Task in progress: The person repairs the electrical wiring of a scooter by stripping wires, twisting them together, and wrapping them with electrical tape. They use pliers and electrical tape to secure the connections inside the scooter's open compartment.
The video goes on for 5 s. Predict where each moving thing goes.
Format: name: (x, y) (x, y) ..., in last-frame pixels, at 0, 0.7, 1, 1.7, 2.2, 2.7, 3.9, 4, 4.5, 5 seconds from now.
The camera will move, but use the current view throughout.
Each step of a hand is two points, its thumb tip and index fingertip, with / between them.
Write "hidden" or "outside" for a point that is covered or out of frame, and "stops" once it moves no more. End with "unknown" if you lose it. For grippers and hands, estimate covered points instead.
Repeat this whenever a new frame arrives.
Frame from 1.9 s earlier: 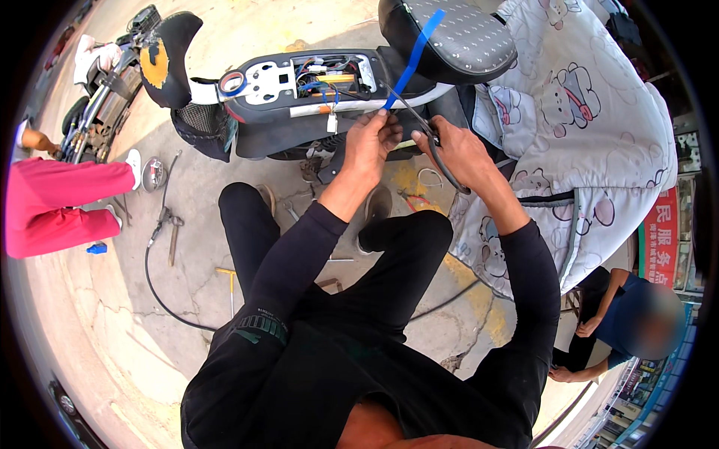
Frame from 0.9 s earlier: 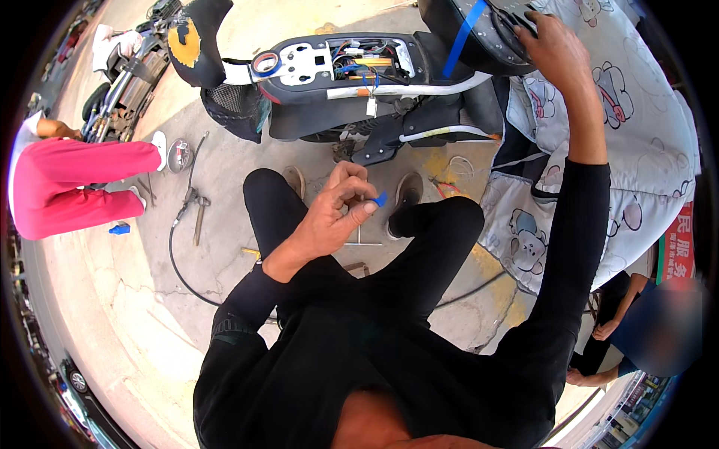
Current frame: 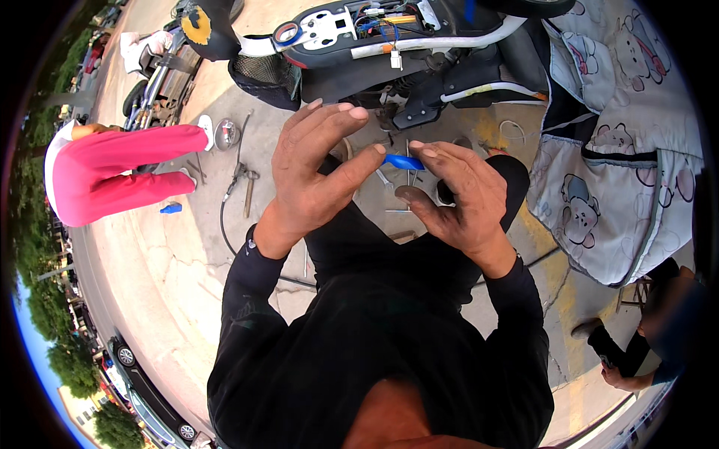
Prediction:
short piece of blue tape: (402, 163) (398, 195) (429, 69) (394, 48) (395, 59) (393, 66) (384, 61) stops
wire bundle with white connector: (395, 54) (395, 54) (395, 54) (390, 51) (385, 61) (386, 59) (382, 64) stops
left hand: (367, 155)/(380, 153) (368, 182)/(387, 186) (377, 67)/(371, 50) (383, 54)/(384, 47) (385, 48)/(393, 46) (381, 57)/(382, 56) (374, 66)/(368, 59) (375, 67)/(369, 59) (376, 67)/(374, 59) (378, 63)/(375, 62)
right hand: (407, 181)/(426, 142) (406, 190)/(393, 184) (434, 68)/(431, 73) (397, 52)/(402, 48) (399, 63)/(402, 57) (396, 73)/(399, 66) (388, 61)/(393, 65) (385, 57)/(388, 62) (388, 56)/(381, 56) (384, 57)/(382, 60)

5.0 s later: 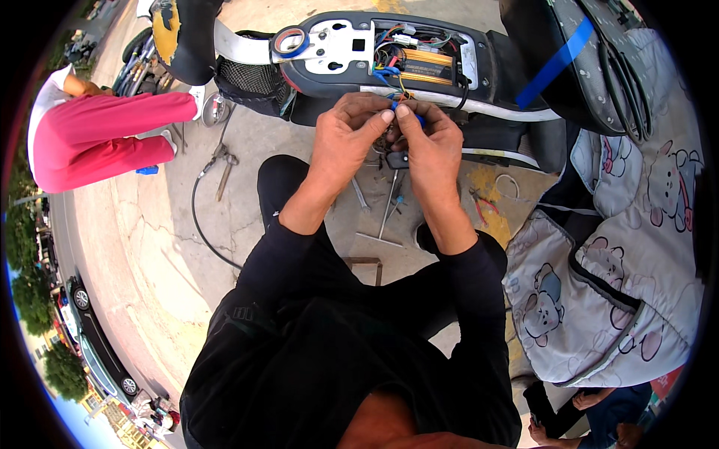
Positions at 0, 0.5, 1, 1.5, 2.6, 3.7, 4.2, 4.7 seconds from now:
short piece of blue tape: (397, 107) (401, 107) (399, 110) (414, 125) (419, 113) (420, 114) (414, 113) (410, 111)
wire bundle with white connector: (393, 113) (397, 112) (397, 117) (403, 119) (408, 120) (409, 131) (402, 134) (408, 134)
left hand: (389, 113)/(386, 107) (388, 119)/(386, 108) (389, 124)/(389, 106) (401, 113)/(404, 109) (402, 109)/(410, 106) (407, 119)/(404, 114) (404, 124)/(401, 118) (399, 115)/(408, 111)
right hand: (399, 106)/(395, 105) (402, 109)/(397, 110) (399, 116)/(395, 119) (405, 124)/(403, 120) (421, 116)/(416, 118) (422, 113)/(417, 114) (416, 115)/(412, 119) (409, 114)/(406, 115)

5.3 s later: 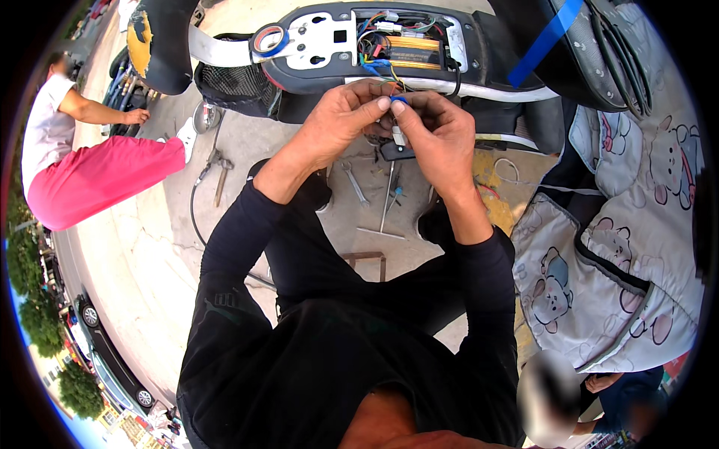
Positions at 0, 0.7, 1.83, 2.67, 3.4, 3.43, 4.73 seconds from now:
short piece of blue tape: (399, 100) (400, 96) (397, 97) (395, 94) (373, 95) (374, 95) (387, 77)
wire bundle with white connector: (398, 123) (399, 116) (403, 117) (393, 118) (385, 107) (386, 107) (357, 189)
left hand: (386, 100)/(398, 95) (391, 98)/(403, 95) (399, 103)/(397, 99) (385, 107)/(380, 101) (368, 112)/(368, 117) (368, 112)/(368, 117) (367, 237)/(366, 223)
right hand: (396, 103)/(394, 102) (400, 100)/(399, 97) (401, 100)/(398, 99) (396, 100)/(395, 97) (383, 98)/(380, 100) (383, 97)/(381, 99) (261, 407)/(265, 378)

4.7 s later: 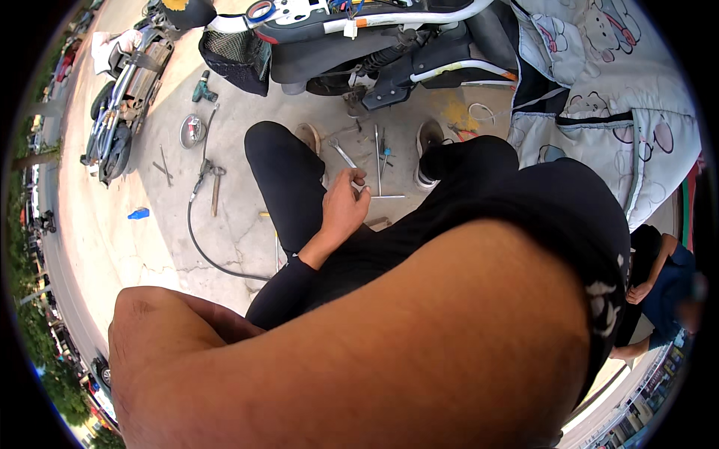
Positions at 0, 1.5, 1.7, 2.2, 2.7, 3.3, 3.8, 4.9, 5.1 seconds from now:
large black scissors: hidden outside outside outside outside (391, 7) (403, 6) stops
short piece of blue tape: (351, 11) (351, 11) (358, 8) (365, 11) (376, 31) (370, 28) stops
wire bundle with white connector: (351, 24) (343, 15) (342, 16) (352, 25) (369, 42) stops
left hand: (367, 182)/(363, 170) (361, 40)/(340, 28) (362, 39)/(342, 26) (374, 47)/(356, 32) (380, 65)/(371, 46) (308, 17)/(302, 14) (319, 1)/outside (346, 49)/(338, 43) (353, 35)/(347, 30)
right hand: (282, 331)/(284, 287) outside outside outside (375, 6)/outside (383, 21)/(394, 11) (392, 16)/(397, 8) stops

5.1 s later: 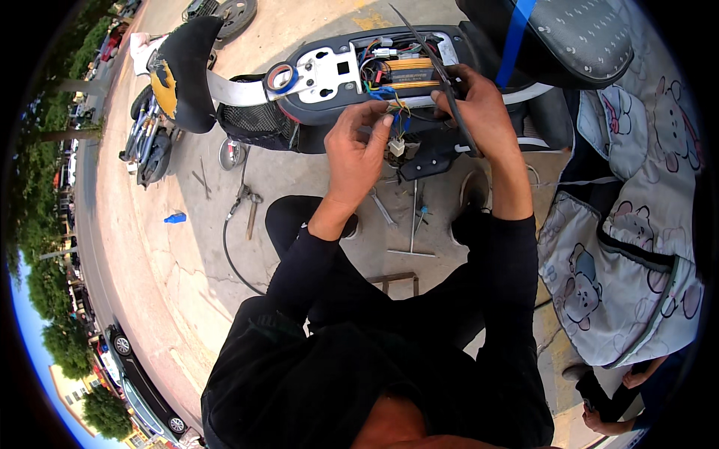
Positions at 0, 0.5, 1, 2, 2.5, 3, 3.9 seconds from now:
large black scissors: (446, 83) (450, 83) (446, 89) (479, 119) (457, 135) stops
wire bundle with white connector: (398, 139) (401, 142) (394, 146) (397, 145) (401, 140) (401, 138) (407, 120)
left hand: (389, 120)/(383, 111) (408, 104)/(406, 97) (416, 111)/(412, 104) (418, 104)/(419, 101) (418, 99)/(420, 97) (418, 101)/(421, 92) (421, 104)/(424, 100)
right hand: (433, 95)/(440, 74) (428, 99)/(436, 68) (424, 98)/(430, 68) (456, 124)/(485, 101) (446, 149)/(470, 129) (442, 148)/(464, 131) (446, 154)/(459, 139)

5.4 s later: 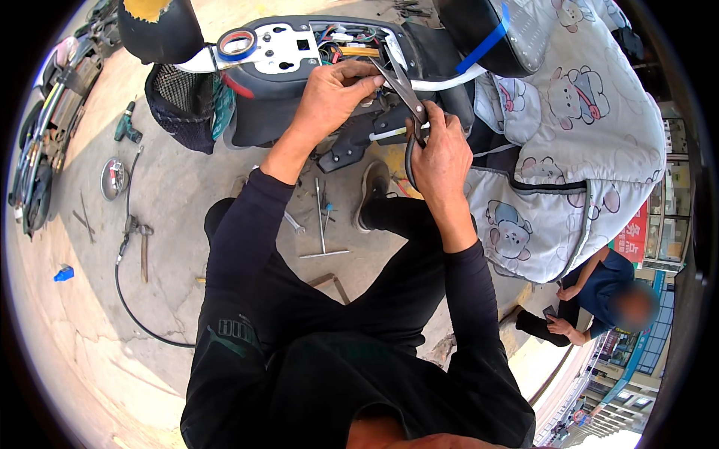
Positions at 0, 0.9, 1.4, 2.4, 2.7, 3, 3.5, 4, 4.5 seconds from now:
large black scissors: (413, 112) (408, 111) (424, 122) (526, 35) stops
wire bundle with white connector: (371, 94) (371, 96) (380, 95) (367, 96) (359, 97) (371, 94) (372, 88) (378, 78) (378, 82)
left hand: (377, 81)/(381, 72) (379, 81)/(379, 80) (372, 92)/(373, 89) (370, 105)/(353, 85) (358, 106)/(352, 85) (360, 110)/(374, 87) (364, 108)/(369, 91) (369, 107)/(379, 97) (368, 91)/(368, 81)
right hand: (410, 125)/(428, 105) (409, 123)/(420, 104) (419, 134)/(432, 118) (421, 109)/(421, 101) (380, 95)/(374, 92) (378, 99)/(375, 101) (382, 101)/(388, 101) (393, 65)/(392, 56) (389, 82)/(388, 81)

